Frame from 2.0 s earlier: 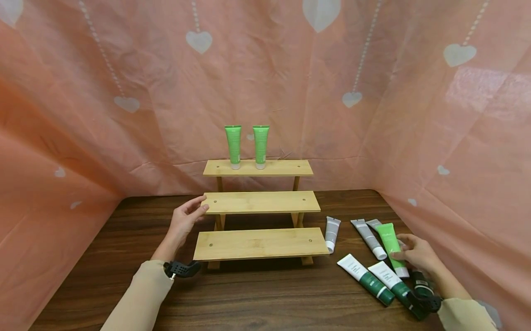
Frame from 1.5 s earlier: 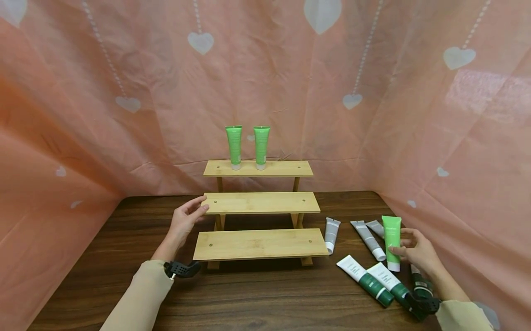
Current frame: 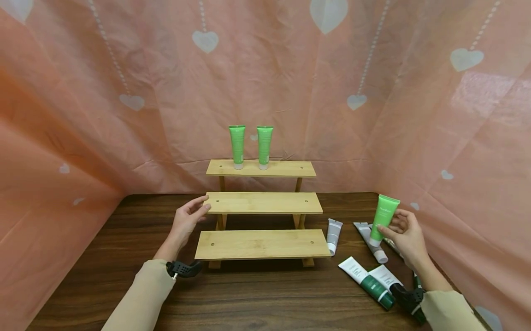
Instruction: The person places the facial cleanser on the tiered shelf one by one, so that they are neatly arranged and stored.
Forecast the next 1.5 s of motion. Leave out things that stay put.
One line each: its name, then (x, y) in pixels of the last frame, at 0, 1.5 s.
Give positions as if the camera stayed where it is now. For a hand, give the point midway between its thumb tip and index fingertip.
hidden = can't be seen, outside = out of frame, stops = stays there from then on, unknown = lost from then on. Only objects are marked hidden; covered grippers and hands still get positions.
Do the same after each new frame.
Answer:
light green cleanser tube: (382, 219) (336, 179)
right hand: (389, 219) (343, 178)

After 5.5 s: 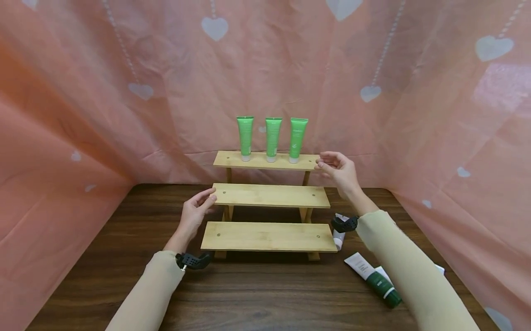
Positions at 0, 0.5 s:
right hand: (324, 159) (330, 172)

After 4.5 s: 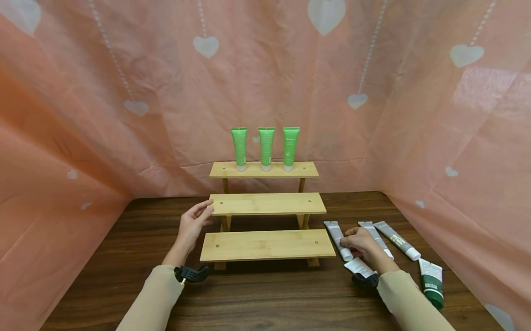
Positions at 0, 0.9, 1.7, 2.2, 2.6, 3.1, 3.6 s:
gray cleanser tube: (339, 240) (340, 236) (343, 224) (344, 217) (346, 211) (346, 201) (330, 191)
right hand: (348, 240) (346, 239) (349, 226) (350, 222) (351, 215) (350, 205) (333, 194)

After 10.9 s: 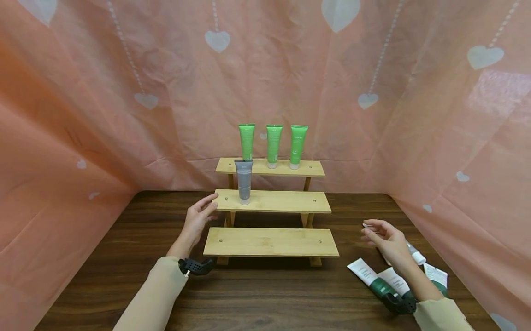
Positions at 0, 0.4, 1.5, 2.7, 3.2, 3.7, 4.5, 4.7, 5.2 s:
gray cleanser tube: (379, 243) (379, 243) (379, 244) (377, 242) (377, 241) (377, 241) (383, 227) (383, 225) (378, 218)
right hand: (368, 227) (383, 229) (392, 240) (385, 245) (388, 245) (388, 246) (393, 234) (392, 231) (383, 225)

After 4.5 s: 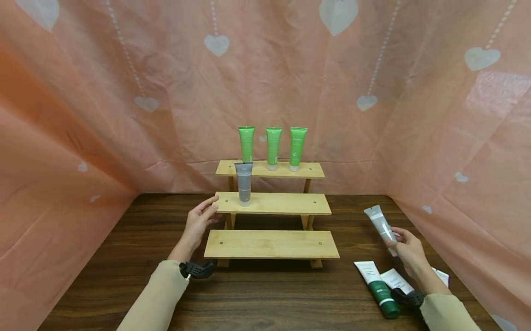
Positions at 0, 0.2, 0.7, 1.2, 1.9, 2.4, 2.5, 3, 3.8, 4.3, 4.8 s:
gray cleanser tube: (383, 229) (383, 226) (378, 220) (370, 215) (349, 207) (328, 202) (325, 200) (309, 195) (287, 186) (278, 183) (274, 183)
right hand: (393, 236) (392, 232) (384, 226) (375, 219) (355, 210) (335, 206) (331, 204) (314, 197) (293, 185) (284, 181) (281, 181)

